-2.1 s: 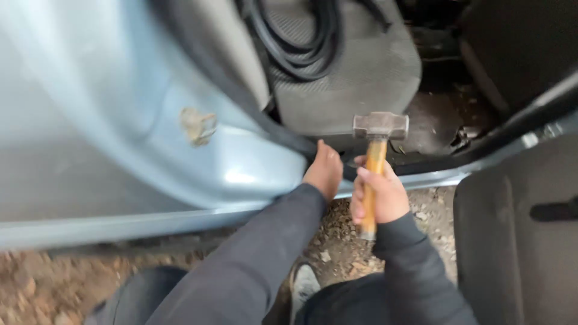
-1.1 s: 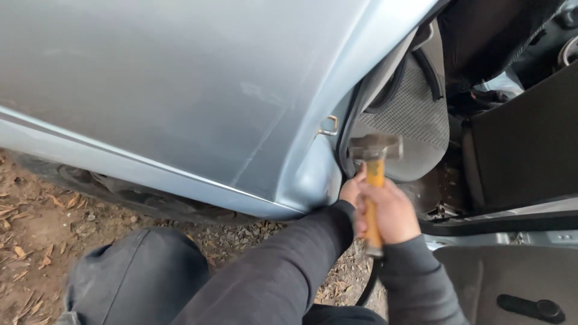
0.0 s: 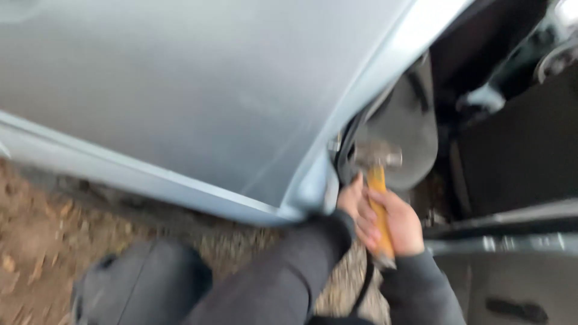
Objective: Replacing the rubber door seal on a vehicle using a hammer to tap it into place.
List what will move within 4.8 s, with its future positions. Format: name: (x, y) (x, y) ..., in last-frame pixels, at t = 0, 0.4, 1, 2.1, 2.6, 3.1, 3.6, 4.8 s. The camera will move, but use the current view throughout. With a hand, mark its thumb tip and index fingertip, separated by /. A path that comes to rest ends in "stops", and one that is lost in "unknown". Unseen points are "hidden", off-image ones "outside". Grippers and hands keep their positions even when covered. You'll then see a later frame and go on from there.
hammer with yellow handle: (377, 185) (370, 183) (376, 190) (428, 260) (424, 183) (394, 166) stops
long black rubber door seal: (344, 170) (339, 166) (339, 168) (364, 185) (363, 206) (366, 209) (355, 212) (371, 206)
left hand: (363, 182)/(378, 201) (364, 182)/(367, 203) (370, 182)/(379, 185) (354, 182)/(352, 178) (347, 199)/(345, 197) (356, 203)/(355, 198) (354, 208)/(349, 203) (353, 201)/(348, 200)
right hand: (374, 192)/(364, 192) (361, 194)/(358, 199) (373, 194)/(371, 203) (403, 268)/(406, 263) (413, 200)/(427, 182) (414, 235)/(404, 237) (388, 241)/(383, 243) (438, 193)/(444, 198)

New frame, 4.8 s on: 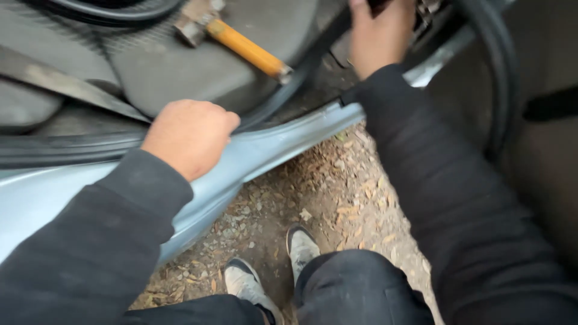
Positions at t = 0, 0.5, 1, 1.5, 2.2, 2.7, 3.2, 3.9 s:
hammer with yellow handle: (233, 41) (233, 41) (233, 41) (260, 58) (395, 187) (400, 175) (350, 74) (361, 69)
long black rubber door seal: (262, 113) (265, 127) (252, 125) (256, 125) (354, 73) (310, 95) (279, 96) (278, 114)
left hand: (219, 133)/(218, 134) (216, 131)/(217, 135) (218, 135)/(217, 139) (226, 143)/(227, 133) (346, 81)/(342, 64) (313, 85)/(318, 61) (245, 120)/(241, 104) (253, 128)/(250, 109)
right hand: (360, 0)/(374, 1) (341, 65)/(355, 57) outside (270, 100)/(283, 96) (383, 203)/(387, 207) (387, 191)/(395, 190) (334, 97)/(343, 69) (334, 67)/(343, 71)

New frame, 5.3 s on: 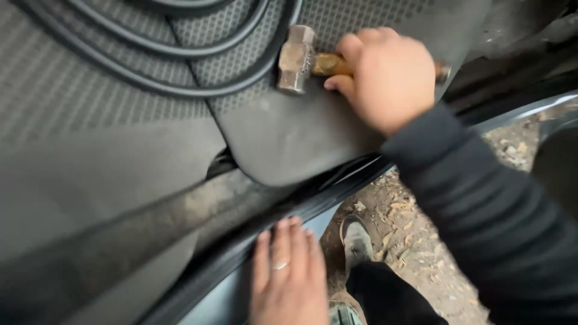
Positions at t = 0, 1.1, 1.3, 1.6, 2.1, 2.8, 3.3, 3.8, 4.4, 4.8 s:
hammer with yellow handle: (348, 66) (301, 115) stops
long black rubber door seal: (303, 209) (315, 225) (318, 223) (315, 225) (322, 218) (319, 252) (314, 222) (311, 212) (321, 213) (317, 213)
left hand: (318, 258)/(298, 219) (295, 256)/(290, 230) (296, 248)/(294, 223) (292, 247)/(285, 221) (302, 250)/(310, 231) (325, 256)/(322, 256) (304, 239)/(300, 213) (279, 245)/(284, 222) (288, 256)/(295, 218) (289, 257)/(295, 219)
right hand: (339, 74)/(359, 46) (338, 222)/(339, 195) (338, 222)/(338, 186) (338, 226)/(349, 194) (335, 227)/(337, 206) (351, 225)/(347, 197) (328, 216)/(333, 188) (349, 192)/(348, 181) (341, 192)/(333, 169) (332, 204)/(329, 182)

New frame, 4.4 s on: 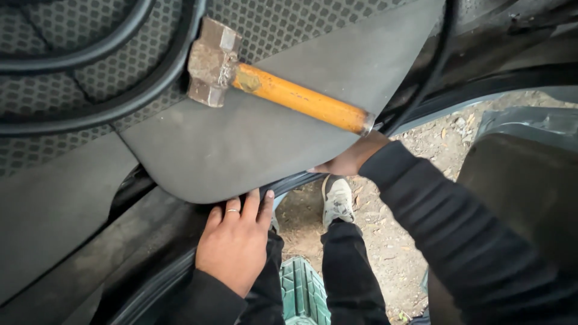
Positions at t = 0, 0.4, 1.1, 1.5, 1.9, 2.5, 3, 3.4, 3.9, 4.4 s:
hammer with yellow handle: (280, 91) (280, 91) (280, 91) (280, 91) (280, 91) (261, 243) (277, 241) (297, 234) (307, 236) (304, 245)
long black rubber door seal: (291, 182) (287, 183) (287, 178) (278, 170) (268, 177) (256, 170) (243, 176) (246, 169) (264, 165) (265, 169)
left hand: (258, 227)/(265, 189) (259, 228)/(265, 190) (274, 211)/(268, 196) (266, 218)/(254, 191) (267, 226)/(264, 188) (200, 278)/(190, 274) (187, 275)/(166, 257) (229, 208)/(219, 180) (227, 209)/(224, 178) (237, 203)/(215, 180)
right hand: (311, 161)/(304, 136) (302, 173)/(300, 150) (288, 176)/(298, 140) (292, 166)/(297, 140) (276, 103)/(284, 54) (255, 260)/(258, 247) (262, 242)/(262, 241) (288, 242)/(287, 256) (297, 241)/(299, 245) (294, 251)/(296, 250)

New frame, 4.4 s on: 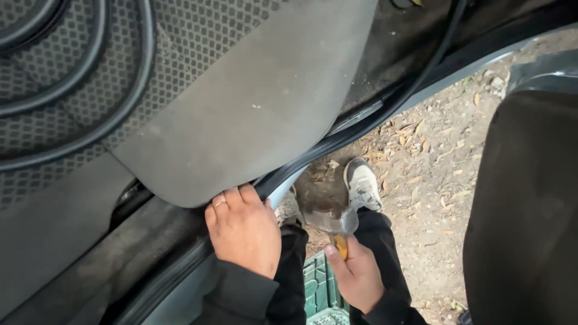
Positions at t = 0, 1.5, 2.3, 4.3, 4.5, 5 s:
hammer with yellow handle: (338, 240) (325, 239) (311, 211) (258, 264) (289, 232) (304, 191)
long black rubber door seal: (291, 169) (307, 153) (258, 198) (276, 162) (275, 159) (306, 143)
left hand: (268, 204)/(244, 184) (287, 172)/(276, 155) (194, 272)/(197, 259) (195, 290)/(178, 268) (214, 246)/(202, 224) (222, 243)/(187, 203)
right hand: (328, 246)/(331, 245) (311, 246)/(316, 241) (299, 219)/(301, 218) (244, 283)/(249, 253) (272, 248)/(286, 230) (291, 204)/(300, 210)

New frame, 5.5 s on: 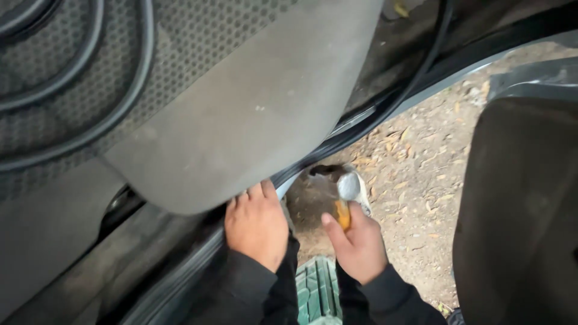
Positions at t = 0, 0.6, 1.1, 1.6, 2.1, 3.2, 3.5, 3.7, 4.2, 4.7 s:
hammer with yellow handle: (341, 209) (233, 104) (273, 91) stops
long black rubber door seal: (303, 164) (289, 180) (305, 173) (330, 163) (378, 144) (365, 146) (360, 132) (351, 133) (366, 118) (366, 119)
left hand: (273, 201)/(266, 181) (267, 196)/(262, 188) (281, 191)/(278, 182) (277, 195)/(272, 179) (287, 192)/(281, 174) (305, 206)/(298, 176) (301, 197)/(299, 168) (301, 198)/(293, 169) stops
right hand: (328, 217)/(332, 216) (266, 118)/(259, 103) (312, 161)/(310, 148) (410, 76)/(441, 70) (454, 64)/(449, 61) outside/(488, 204) (497, 154)/(429, 130) (379, 124)/(391, 112) (358, 122)/(364, 113) (355, 124)/(371, 131)

